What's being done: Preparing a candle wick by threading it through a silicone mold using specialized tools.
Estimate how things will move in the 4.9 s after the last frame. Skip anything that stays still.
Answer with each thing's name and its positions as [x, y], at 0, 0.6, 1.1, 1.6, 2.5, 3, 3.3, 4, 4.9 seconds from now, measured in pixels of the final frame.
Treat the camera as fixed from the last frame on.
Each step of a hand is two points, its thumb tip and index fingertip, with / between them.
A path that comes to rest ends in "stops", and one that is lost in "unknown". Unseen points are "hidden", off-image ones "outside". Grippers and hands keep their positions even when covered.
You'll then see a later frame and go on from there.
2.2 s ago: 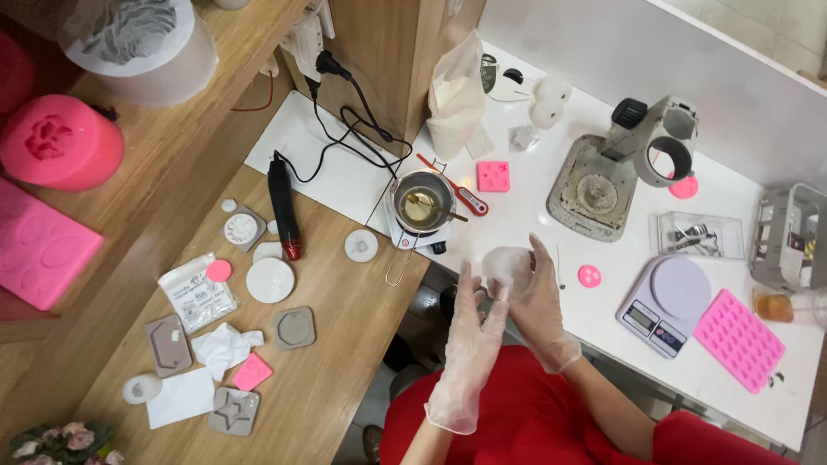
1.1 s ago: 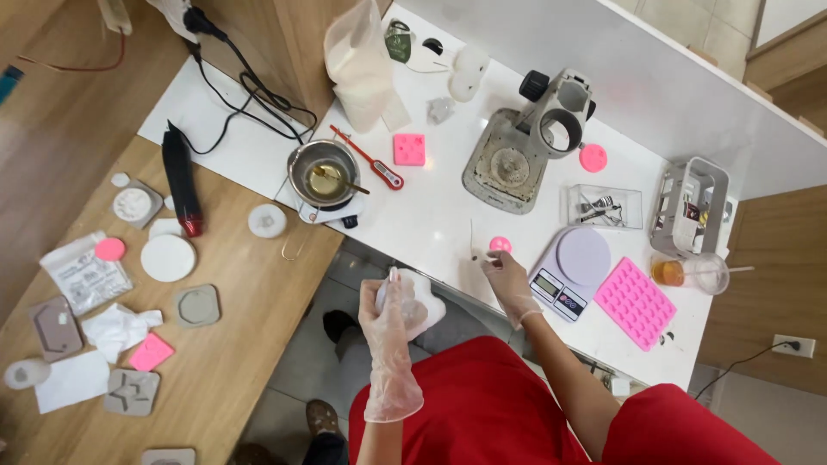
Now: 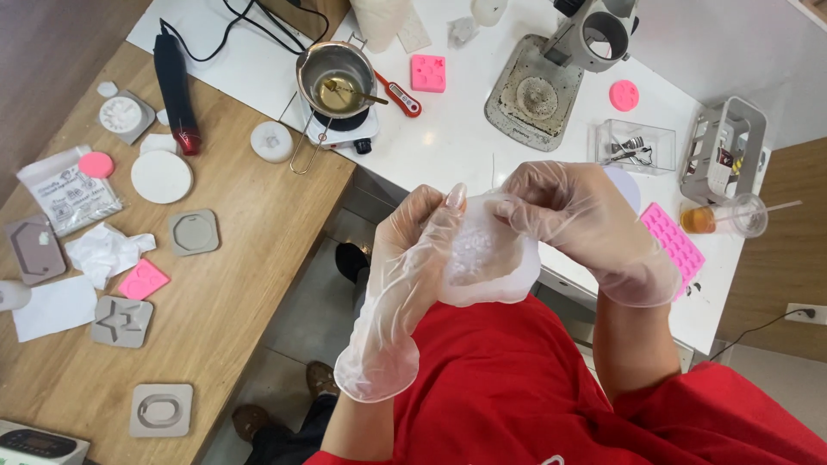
translucent white silicone mold: [488, 252] [537, 278] [552, 250] [481, 230] [421, 255] [422, 257] [420, 255] [418, 257] [444, 185]
white candle wick with metal tab: [494, 171] [494, 171] [494, 171] [494, 171] [494, 175] [481, 179] [480, 178] [464, 182] [527, 140]
left hand: [458, 196]/[460, 228] [478, 215]/[483, 252] [533, 204]/[532, 208] [464, 200]/[462, 186] [393, 224]/[398, 240] [396, 226]/[400, 237] [394, 224]/[399, 236] [394, 228]/[397, 237] [433, 175]/[426, 177]
right hand: [505, 211]/[506, 216] [550, 213]/[536, 216] [551, 196]/[529, 177] [494, 164]/[502, 167] [506, 148]/[506, 150] [476, 165]/[479, 165] [479, 162]/[481, 163] [455, 188]/[456, 175] [509, 143]/[503, 142]

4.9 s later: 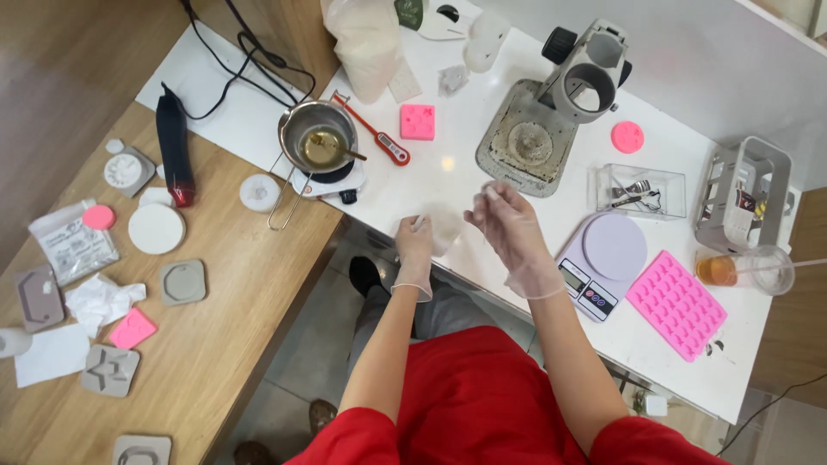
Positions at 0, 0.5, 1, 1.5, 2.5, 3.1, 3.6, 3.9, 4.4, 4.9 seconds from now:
translucent white silicone mold: [439, 227] [441, 230] [441, 230] [441, 230] [441, 230] [441, 230] [435, 228] [442, 229] [455, 205] [467, 269]
white candle wick with metal tab: [487, 201] [527, 190] [460, 330] [467, 297] [478, 251] [509, 207] [480, 213] [471, 215] [490, 196] [485, 256]
left hand: [427, 217]/[421, 218] [437, 216]/[432, 201] [457, 366]/[469, 300] [494, 440]/[493, 364] [420, 267]/[412, 242] [428, 231]/[413, 213] [431, 215]/[418, 214] [431, 218]/[427, 214] [450, 188]/[439, 172] [426, 237]/[436, 262]
right hand: [490, 194]/[485, 193] [548, 193]/[528, 203] [479, 342]/[465, 313] [487, 380]/[490, 347] [499, 269]/[501, 232] [515, 170]/[512, 160] [487, 207]/[480, 202] [476, 214]/[465, 214] [518, 223]/[504, 209] [505, 270]/[508, 248]

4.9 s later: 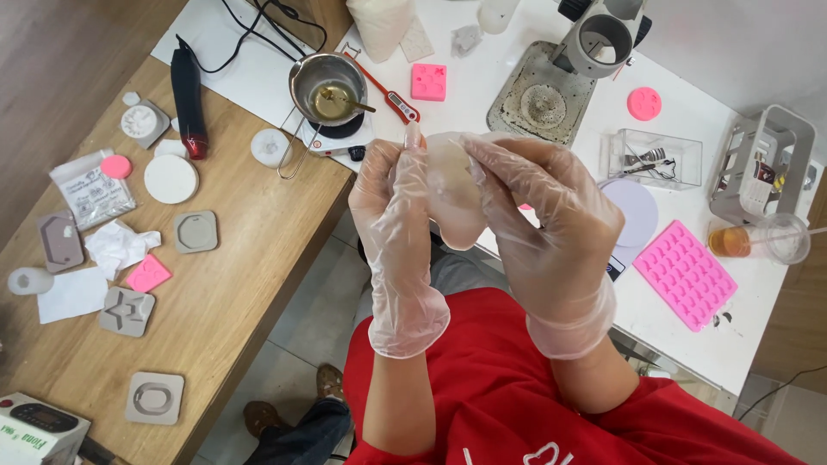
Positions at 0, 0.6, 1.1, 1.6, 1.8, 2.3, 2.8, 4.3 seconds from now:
translucent white silicone mold: [455, 185] [469, 203] [489, 224] [484, 192] [483, 190] [498, 189] [528, 187] [557, 24]
white candle wick with metal tab: [467, 152] [456, 183] hidden hidden hidden hidden [500, 139] outside
left hand: [414, 149]/[423, 174] [424, 152]/[431, 188] [445, 167]/[447, 197] [465, 157]/[457, 156] [439, 154]/[446, 163] [435, 131]/[442, 156] [460, 123]/[474, 129] outside
right hand: [487, 170]/[487, 139] [483, 196]/[488, 167] [510, 219]/[512, 180] [490, 165]/[492, 140] [503, 170]/[486, 140] [518, 160]/[531, 135] [541, 158]/[554, 119] outside

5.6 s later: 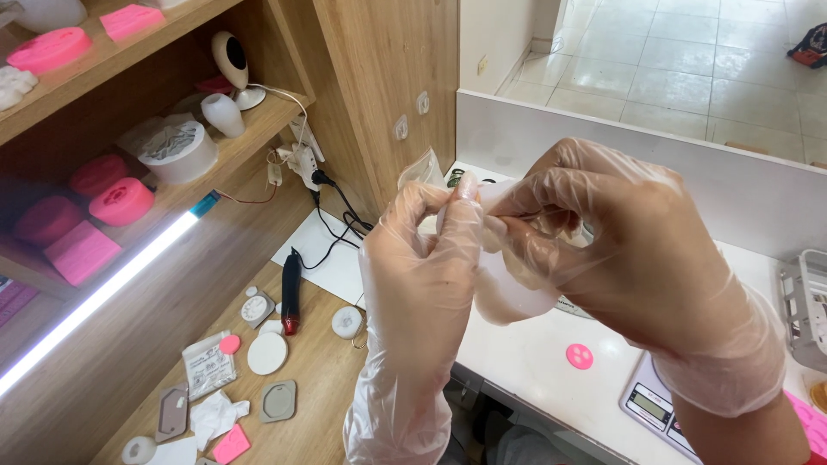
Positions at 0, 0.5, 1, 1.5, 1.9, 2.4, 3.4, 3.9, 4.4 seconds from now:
translucent white silicone mold: [509, 258] [509, 262] [509, 263] [509, 266] [507, 273] [504, 272] [495, 263] [491, 267] [502, 314]
left hand: [470, 192]/[481, 215] [468, 194]/[482, 216] [469, 196]/[481, 220] [471, 210]/[475, 219] [478, 217]/[478, 218] [472, 218]/[480, 208] [452, 238]/[453, 207] [448, 241]/[453, 210] [493, 300]/[485, 289]
right hand: [499, 233]/[502, 210] [496, 241]/[496, 221] [502, 234]/[497, 215] [501, 235]/[494, 212] [499, 236]/[499, 217] [492, 228]/[495, 214] [480, 234]/[489, 209] [475, 243]/[494, 229] [536, 294]/[544, 281]

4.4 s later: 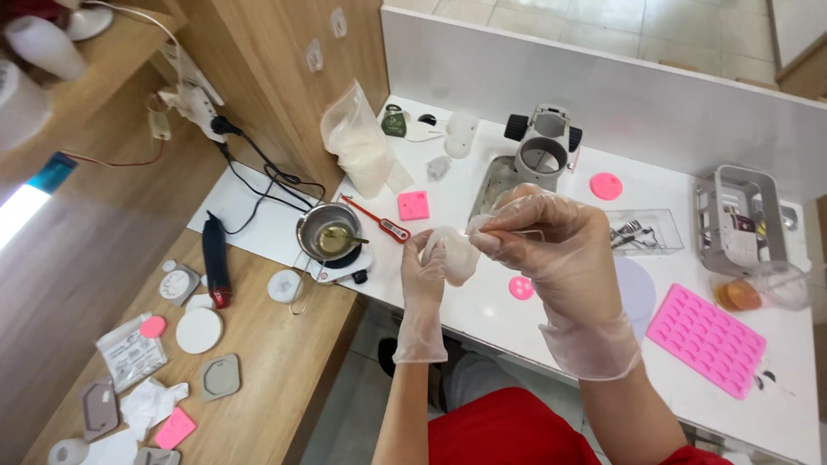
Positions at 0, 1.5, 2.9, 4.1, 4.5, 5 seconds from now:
translucent white silicone mold: [451, 254] [436, 306] stops
white candle wick with metal tab: [510, 232] [442, 322] [407, 351] [410, 352] [418, 357] [460, 368]
dark metal needle tool: hidden hidden hidden [688, 228] [621, 288] [498, 346]
left hand: [440, 243]/[432, 232] [434, 320]/[436, 315] [404, 342]/[416, 342] [405, 344]/[421, 341] [412, 348]/[420, 339] [445, 354]/[460, 354]
right hand: [478, 243]/[486, 228] [452, 329]/[456, 340] [579, 279]/[575, 264] [695, 240]/[696, 241] [611, 254]/[603, 265] [508, 312]/[476, 328]

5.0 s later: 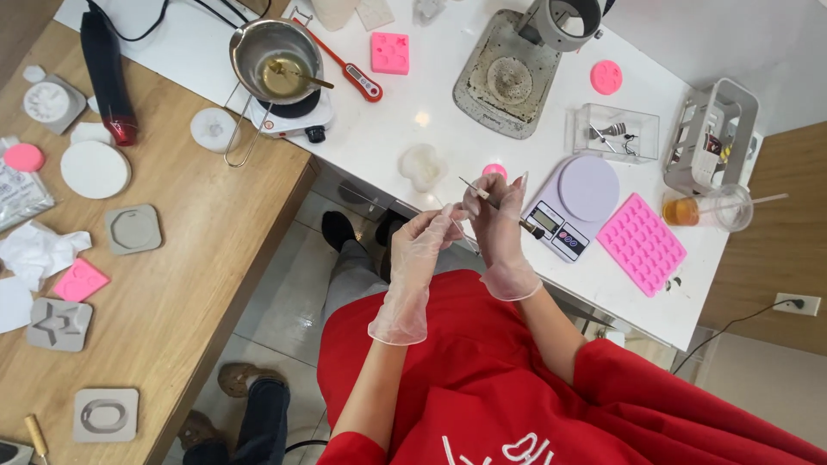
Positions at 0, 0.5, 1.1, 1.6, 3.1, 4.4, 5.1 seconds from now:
white candle wick with metal tab: [459, 227] [472, 246] [469, 225] [462, 218] [458, 225] [463, 235] [461, 236]
dark metal needle tool: [503, 209] [506, 207] [495, 193] [494, 184] [496, 184] [493, 189] [492, 191]
left hand: [447, 212]/[460, 213] [460, 216]/[464, 216] [467, 214]/[471, 215] [460, 202]/[466, 205] [459, 207]/[463, 210] [467, 221]/[470, 229] [466, 219]/[468, 228]
right hand: [523, 175]/[482, 188] [480, 184]/[488, 186] [466, 184]/[477, 183] [475, 176]/[470, 178] [465, 184]/[474, 185] [478, 191]/[477, 194] [471, 193]/[475, 191]

